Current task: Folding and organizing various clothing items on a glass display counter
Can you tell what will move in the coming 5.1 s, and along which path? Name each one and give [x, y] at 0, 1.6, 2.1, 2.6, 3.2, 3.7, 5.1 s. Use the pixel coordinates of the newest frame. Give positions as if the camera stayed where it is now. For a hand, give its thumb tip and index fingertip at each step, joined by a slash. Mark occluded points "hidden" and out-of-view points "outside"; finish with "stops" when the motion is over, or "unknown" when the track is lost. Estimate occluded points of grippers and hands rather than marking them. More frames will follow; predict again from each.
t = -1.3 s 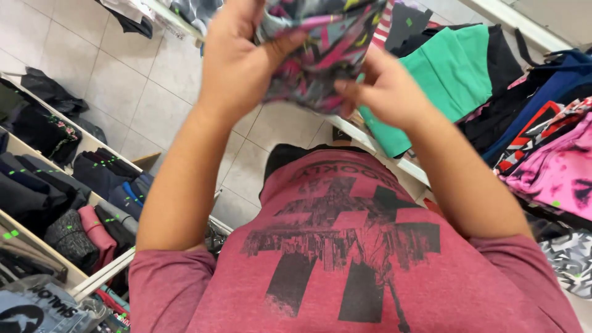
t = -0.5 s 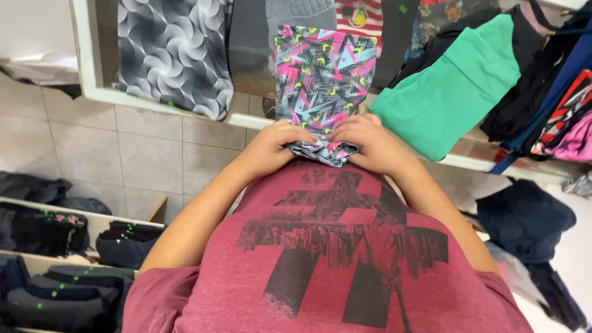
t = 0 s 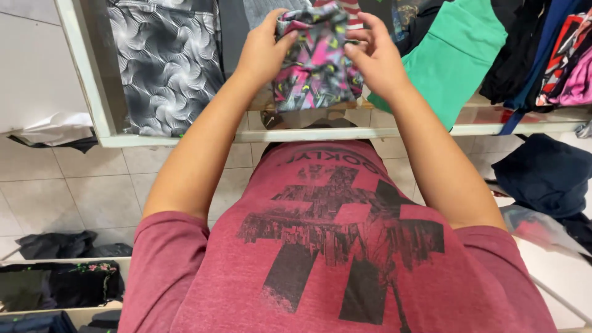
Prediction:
pink and gray neon-print shorts: [314, 60] [349, 112] stops
black and white geometric shorts: [585, 130] hidden outside outside [465, 173] [346, 278] [290, 225]
left hand: [294, 38]/[291, 20] [505, 154]/[511, 151] [528, 158]/[528, 155] outside [471, 220]/[460, 218] [352, 331]/[342, 320] [267, 300]/[260, 289]

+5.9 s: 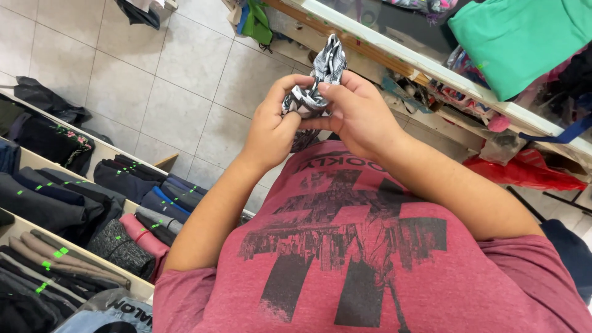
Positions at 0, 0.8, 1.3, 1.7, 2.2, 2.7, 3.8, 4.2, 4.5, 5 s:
black and white geometric shorts: [316, 85] [336, 80] [347, 118] [416, 52] outside outside outside outside outside outside
left hand: [288, 113]/[303, 74] [326, 134]/[324, 89] [334, 146]/[344, 134] [381, 41]/[395, 25] outside [323, 21]/[338, 4] outside outside outside outside
right hand: [320, 82]/[317, 79] [340, 91]/[331, 85] [383, 121]/[375, 54] [435, 71]/[425, 56] outside [388, 14]/outside outside outside outside outside

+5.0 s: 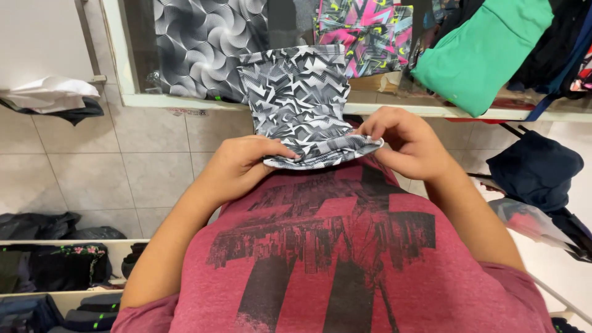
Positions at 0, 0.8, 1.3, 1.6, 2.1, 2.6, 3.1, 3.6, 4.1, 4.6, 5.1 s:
pink and gray neon-print shorts: [366, 35] [366, 35] [366, 35] [366, 35] [366, 35] [350, 29] [491, 32] [471, 36] [355, 37] [372, 44] [362, 46]
black and white geometric shorts: [301, 106] [284, 65] [287, 66] [290, 67] [289, 64] [296, 62] [359, 38] [375, 26] [419, 6] [419, 6] [330, 16]
left hand: [268, 163]/[292, 156] [257, 63]/[239, 30] [255, 37]/[249, 14] [260, 52]/[250, 22] [278, 80]/[244, 40] [279, 76]/[250, 44] [369, 46]/[360, 9] [337, 32]/outside [322, 56]/[326, 39] [337, 64]/[332, 47] [330, 58]/[318, 56]
right hand: [373, 145]/[377, 139] [321, 82]/[331, 65] [327, 66]/[335, 58] [329, 71]/[336, 57] [321, 77]/[333, 69] [360, 35]/[392, 24] [505, 32]/[529, 6] [486, 42]/[510, 14] [385, 53]/[390, 37] [398, 51]/[407, 36] [389, 64]/[409, 31]

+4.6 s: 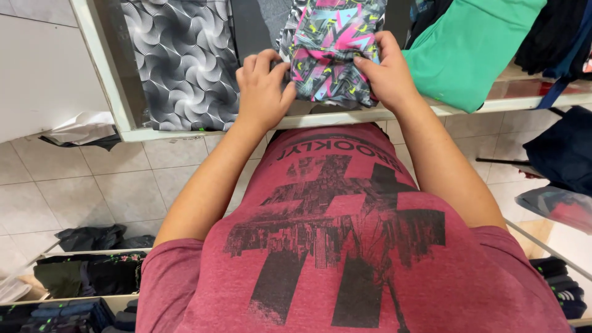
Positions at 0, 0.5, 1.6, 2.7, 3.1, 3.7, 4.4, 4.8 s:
pink and gray neon-print shorts: [335, 54] [325, 57] [328, 55] [328, 58] [335, 68] [462, 81] outside outside
black and white geometric shorts: [289, 32] [284, 36] [279, 68] outside [315, 17] [503, 19] outside outside
gray swirl-print leggings: [182, 63] [182, 63] [219, 83] [190, 75] stops
left hand: [295, 83]/[288, 66] [291, 75]/[281, 74] [175, 97]/[166, 102] [303, 74]/[273, 48] [307, 89]/[287, 72] [393, 95]/[385, 40] [556, 123]/[577, 84] outside
right hand: [357, 59]/[364, 43] [351, 73]/[365, 38] [349, 65]/[367, 47] [342, 72]/[358, 56] [349, 75]/[354, 64] [463, 90]/[505, 24] outside outside

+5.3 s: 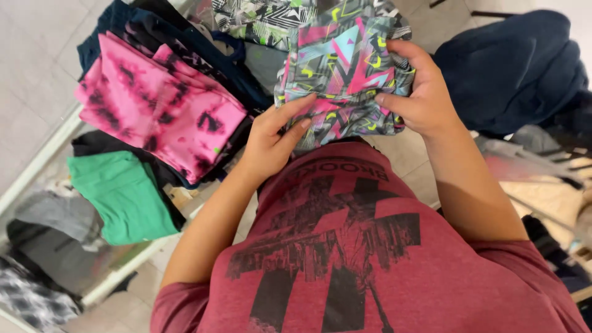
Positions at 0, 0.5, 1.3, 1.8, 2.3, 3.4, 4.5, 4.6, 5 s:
pink and gray neon-print shorts: [344, 81] [345, 55] [328, 54] [370, 16] [370, 16] [299, 3] hidden hidden hidden
black and white geometric shorts: [398, 26] [376, 1] [360, 3] outside outside outside hidden hidden hidden
green, black and white patterned shorts: [259, 20] [259, 20] [270, 9] [304, 32] [319, 59] [319, 53] [231, 75] [183, 113] [144, 146]
left hand: [307, 122]/[312, 100] [303, 65]/[280, 52] outside [287, 44]/[260, 26] [301, 96]/[285, 89] [308, 71]/[260, 58] [212, 113]/[152, 94] [166, 141]/[100, 128] [149, 156]/[129, 148]
right hand: [375, 99]/[388, 49] [376, 72]/[368, 33] [359, 64]/[350, 25] [359, 12]/[315, 37] [337, 59]/[327, 26] [329, 59]/[354, 29] [275, 55]/outside [229, 80]/[190, 22] [143, 120]/[136, 88]

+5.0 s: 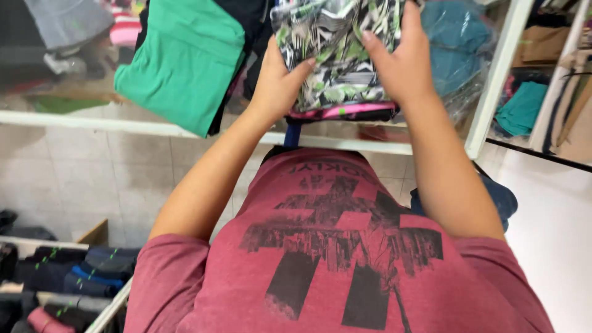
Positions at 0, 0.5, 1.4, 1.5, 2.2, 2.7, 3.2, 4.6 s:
green, black and white patterned shorts: [338, 56] [336, 60] [356, 76] [356, 76] [356, 76] [339, 75] [331, 79] [362, 73]
pink tie-dye leggings: [342, 111] [342, 111] [342, 111] [342, 111] [342, 111] [320, 105] [320, 103] [357, 112]
left hand: [308, 61]/[292, 36] [312, 63]/[289, 19] [274, 69]/[267, 50] [274, 82]/[273, 64] [309, 115]/[288, 107] [299, 109]/[285, 100] [298, 103]/[285, 103] [317, 47]/[328, 45]
right hand: [364, 37]/[386, 9] [378, 38]/[395, 21] [432, 69]/[436, 42] [423, 86]/[414, 68] [381, 124]/[399, 105] [390, 117]/[393, 108] [387, 117]/[393, 116] [424, 40]/[384, 56]

